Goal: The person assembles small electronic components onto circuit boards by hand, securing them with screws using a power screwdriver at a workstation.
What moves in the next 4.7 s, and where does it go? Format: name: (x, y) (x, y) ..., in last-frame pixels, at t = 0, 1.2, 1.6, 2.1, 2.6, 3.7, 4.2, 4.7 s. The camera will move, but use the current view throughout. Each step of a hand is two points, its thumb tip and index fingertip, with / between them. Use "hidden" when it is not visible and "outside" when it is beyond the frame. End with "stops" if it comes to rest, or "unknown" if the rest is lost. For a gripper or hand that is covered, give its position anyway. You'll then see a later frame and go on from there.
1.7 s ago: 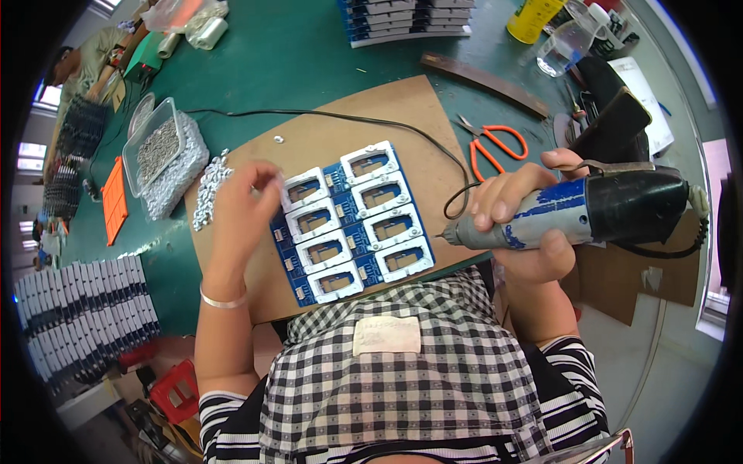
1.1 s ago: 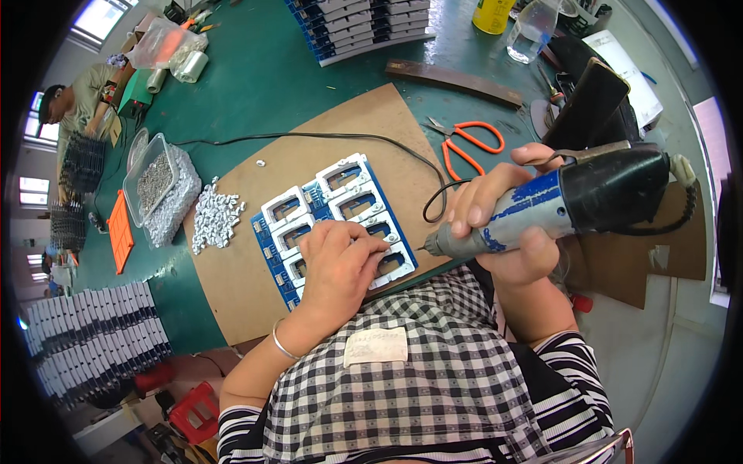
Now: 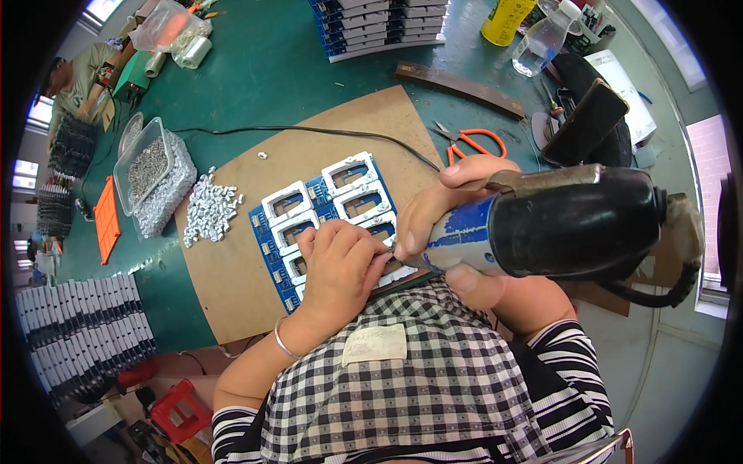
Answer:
blue, grey and black power screwdriver: (517, 230) (470, 229) (471, 184) (558, 212) (577, 233) (549, 262) (503, 278) (511, 208)
small white plastic clip: (262, 155) (262, 155) (262, 155) (263, 153) (409, 268) (412, 264) (409, 259) hidden
left hand: (381, 257)/(379, 250) (382, 263)/(381, 247) (366, 247)/(365, 236) (258, 154)/(259, 148) (388, 274)/(397, 268) (399, 276)/(399, 270) (410, 270)/(415, 245) (378, 267)/(377, 245)
right hand: (433, 275)/(439, 159) (368, 297)/(353, 192) (423, 257)/(406, 149) (564, 240)/(527, 137) (577, 261)/(549, 169) (481, 306)/(492, 192) (419, 311)/(420, 247) (510, 250)/(470, 138)

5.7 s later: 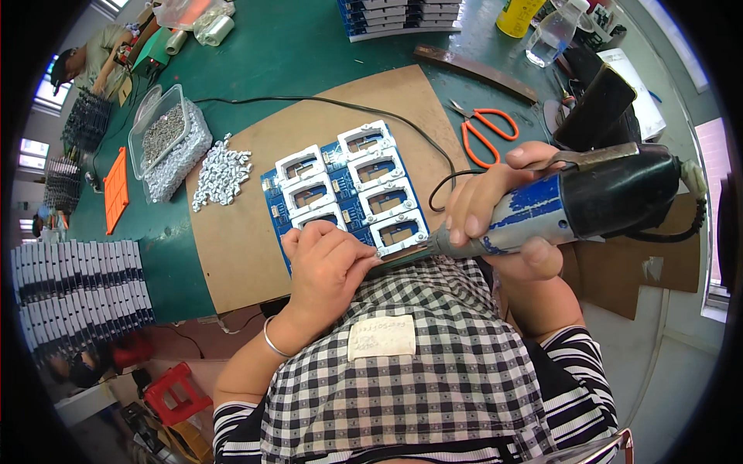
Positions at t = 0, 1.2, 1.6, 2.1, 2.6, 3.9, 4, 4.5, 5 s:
blue, grey and black power screwdriver: (557, 206) (499, 227) (494, 230) (469, 241) (444, 223) (486, 242) (485, 243) (515, 251) (527, 260)
small white plastic clip: hidden hidden hidden hidden hidden (271, 213) (271, 220) (277, 228) (273, 238)
left hand: (370, 261)/(366, 255) (378, 257)/(371, 252) (381, 257)/(372, 254) (381, 255)/(377, 258) (379, 254)/(374, 256) (267, 220)/(264, 215) (266, 230)/(263, 223) (275, 230)/(272, 224) (270, 245)/(270, 238)
right hand: (531, 253)/(511, 132) (419, 285)/(416, 161) (416, 290)/(415, 165) (396, 287)/(393, 192) (393, 288)/(389, 179) (442, 284)/(455, 174) (445, 283)/(457, 171) (484, 305)/(478, 169) (472, 307)/(481, 195)

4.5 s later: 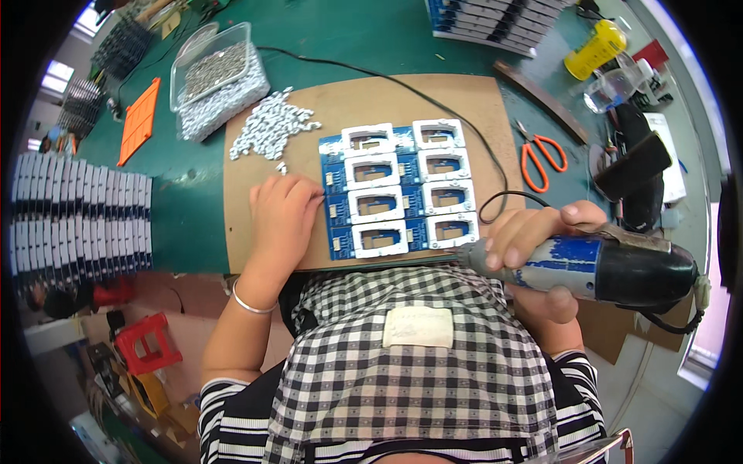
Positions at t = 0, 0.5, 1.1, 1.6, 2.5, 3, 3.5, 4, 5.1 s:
blue, grey and black power screwdriver: (590, 267) (592, 276) (586, 271) (574, 292) (524, 262) (492, 281) (540, 206) (564, 224) (537, 242)
small white plastic clip: (322, 196) (314, 205) (401, 248) (406, 252) (407, 248) stops
small white plastic clip: hidden hidden hidden hidden hidden hidden hidden (284, 182) (373, 251)
left hand: (318, 198)/(318, 191) (308, 212)/(311, 204) (388, 254)/(393, 245) (399, 258)/(402, 253) (403, 259)/(413, 229) (401, 258)/(411, 226) (404, 249)/(410, 228) (280, 182)/(276, 181) (358, 258)/(364, 251)
right hand: (559, 307)/(571, 194) (539, 309)/(570, 216) (530, 320)/(557, 206) (500, 328)/(550, 215) (467, 317)/(487, 177) (389, 297)/(403, 202) (542, 250)/(524, 131) (551, 269)/(552, 146) (479, 307)/(492, 174)

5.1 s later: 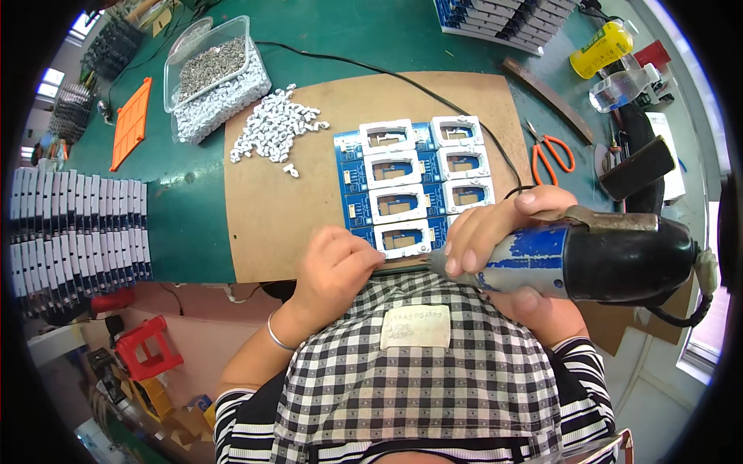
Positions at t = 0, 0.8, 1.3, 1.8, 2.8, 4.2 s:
blue, grey and black power screwdriver: (567, 259) (483, 289) (442, 289) (531, 234) (583, 234) (621, 207)
small white plastic clip: (294, 174) (294, 174) (294, 174) (303, 178) (336, 222) (376, 217)
left hand: (368, 263)/(375, 257) (377, 263)/(380, 254) (384, 266)/(380, 253) (296, 180)/(297, 172) (325, 226)/(329, 222) (370, 226)/(363, 217)
right hand: (511, 321)/(523, 188) (428, 360)/(437, 202) (379, 333)/(386, 220) (519, 295)/(506, 152) (525, 297)/(545, 180) (619, 232)/(599, 143)

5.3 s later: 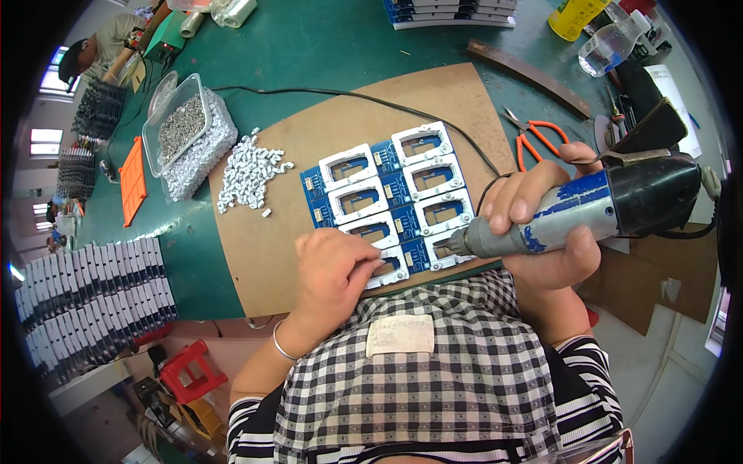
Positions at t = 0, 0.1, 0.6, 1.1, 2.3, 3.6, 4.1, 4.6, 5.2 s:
blue, grey and black power screwdriver: (586, 209) (586, 208) (580, 221) (562, 239) (480, 272) (395, 300) (515, 214) (581, 203) (571, 205)
small white plastic clip: (381, 258) (382, 260) (374, 261) (365, 262) (352, 266) hidden hidden hidden hidden
small white plastic clip: (266, 212) (266, 212) (266, 212) (266, 212) (266, 212) (266, 212) (270, 207) (307, 221) (392, 242)
left hand: (369, 259)/(372, 255) (371, 259)/(374, 259) (381, 263)/(387, 260) (379, 257)/(380, 249) (384, 260)/(377, 252) (392, 256)/(380, 250) (269, 213)/(265, 206) (299, 227)/(295, 226) (380, 247)/(382, 242)
right hand: (600, 233)/(560, 126) (597, 233)/(559, 127) (577, 256)/(543, 125) (529, 280)/(519, 126) (391, 331)/(411, 179) (337, 330)/(352, 230) (538, 266)/(485, 98) (559, 252)/(540, 121) (536, 251)/(516, 122)

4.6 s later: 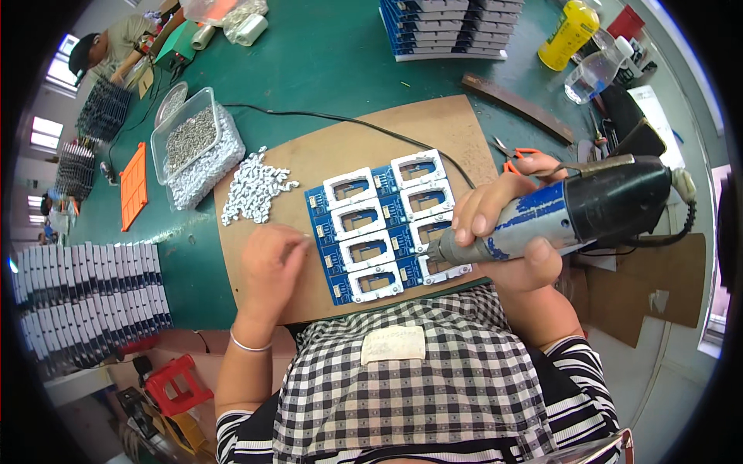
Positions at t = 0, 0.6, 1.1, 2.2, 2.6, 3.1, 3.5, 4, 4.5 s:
blue, grey and black power screwdriver: (557, 215) (549, 216) (513, 252) (440, 261) (465, 219) (500, 215) (546, 203) (540, 207) (501, 210)
small white plastic clip: (309, 237) (388, 259) (392, 251) (396, 250) hidden hidden hidden hidden hidden
small white plastic clip: hidden hidden hidden hidden hidden (278, 230) (364, 233) (374, 238) (375, 236)
left hand: (301, 242)/(297, 241) (377, 263)/(380, 258) (384, 263)/(385, 241) (397, 256)/(391, 242) (353, 257)/(351, 241) (274, 235)/(271, 229) (354, 242)/(357, 235) (364, 245)/(368, 235) (367, 247)/(374, 223)
right hand: (539, 255)/(523, 148) (520, 255)/(503, 149) (425, 302)/(433, 187) (387, 293)/(396, 200) (441, 264)/(435, 154) (460, 258)/(461, 145) (506, 253)/(507, 141) (479, 246)/(487, 143) (424, 281)/(435, 146)

